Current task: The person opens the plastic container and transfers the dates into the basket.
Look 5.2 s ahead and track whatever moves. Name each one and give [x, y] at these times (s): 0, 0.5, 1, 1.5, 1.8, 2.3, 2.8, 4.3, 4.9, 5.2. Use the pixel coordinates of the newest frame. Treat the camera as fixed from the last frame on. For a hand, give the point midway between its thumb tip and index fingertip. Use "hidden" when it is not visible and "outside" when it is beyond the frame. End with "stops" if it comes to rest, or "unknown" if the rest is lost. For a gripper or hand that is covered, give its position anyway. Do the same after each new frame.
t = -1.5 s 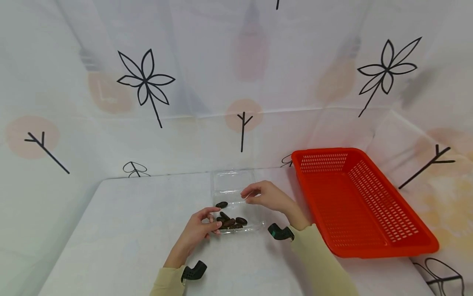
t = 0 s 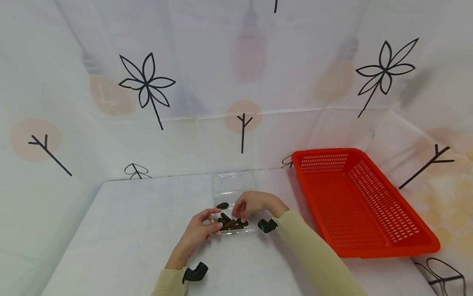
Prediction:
dark brown date: [242, 222] [244, 223] [243, 218] [242, 218] [239, 214] [238, 212] [239, 207] [269, 193] [289, 191] [303, 191]
right hand: [244, 220] [247, 223] [247, 218] [249, 220] [247, 216] [245, 213] [245, 207] [275, 192] [296, 190] [309, 190]

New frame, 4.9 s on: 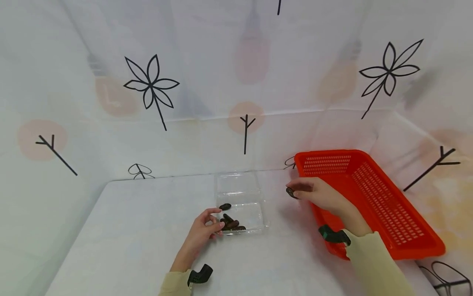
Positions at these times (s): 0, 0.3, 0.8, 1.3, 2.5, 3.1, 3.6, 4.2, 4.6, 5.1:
dark brown date: [291, 192] [306, 193] [325, 194] [330, 198] [324, 215] stops
right hand: [299, 191] [312, 192] [331, 195] [338, 197] [311, 193] [283, 200] [254, 207] [234, 205] [234, 207] [242, 224]

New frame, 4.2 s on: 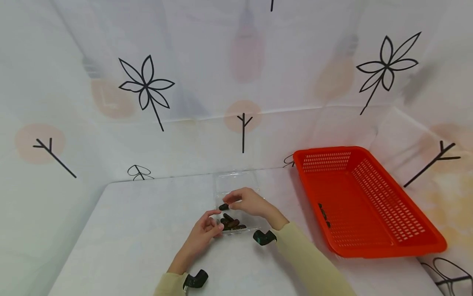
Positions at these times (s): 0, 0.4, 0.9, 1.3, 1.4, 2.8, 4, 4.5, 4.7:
dark brown date: [234, 223] [234, 223] [234, 223] [234, 224] [233, 224] [239, 212] [262, 190] [281, 185] [288, 184]
right hand: [233, 205] [232, 207] [241, 223] [242, 225] [242, 225] [244, 211] [269, 190] [288, 184] [296, 183]

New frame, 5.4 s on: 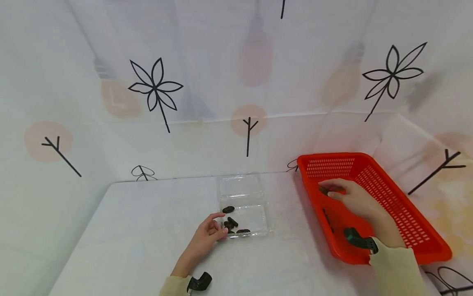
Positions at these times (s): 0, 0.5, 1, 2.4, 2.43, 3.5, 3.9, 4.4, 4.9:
dark brown date: [324, 191] [331, 200] [329, 204] [323, 205] stops
right hand: [331, 190] [338, 199] [336, 202] [331, 193] [330, 193] [303, 193] [286, 199] [265, 206] [252, 215]

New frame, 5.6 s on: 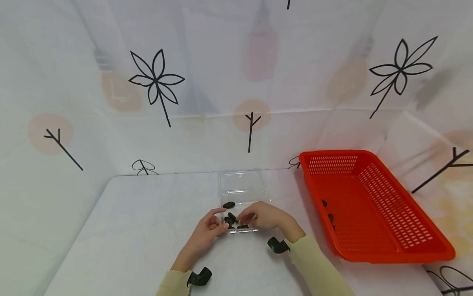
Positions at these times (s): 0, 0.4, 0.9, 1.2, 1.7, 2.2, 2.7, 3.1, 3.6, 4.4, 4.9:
dark brown date: [243, 227] [243, 227] [243, 227] [243, 227] [249, 227] [251, 227] [250, 226] [249, 221] [252, 216] [276, 207] [302, 202]
right hand: [250, 224] [250, 224] [250, 226] [250, 226] [253, 228] [256, 230] [255, 227] [253, 221] [257, 217] [280, 206] [307, 201]

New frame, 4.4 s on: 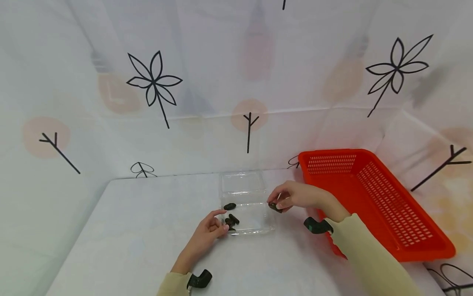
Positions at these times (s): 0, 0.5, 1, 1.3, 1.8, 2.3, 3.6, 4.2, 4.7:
dark brown date: [276, 207] [301, 202] [326, 201] [336, 203] [343, 206] [335, 225] hidden hidden hidden
right hand: [280, 206] [307, 201] [331, 200] [342, 201] [349, 205] [348, 208] [321, 201] [291, 205] [274, 206]

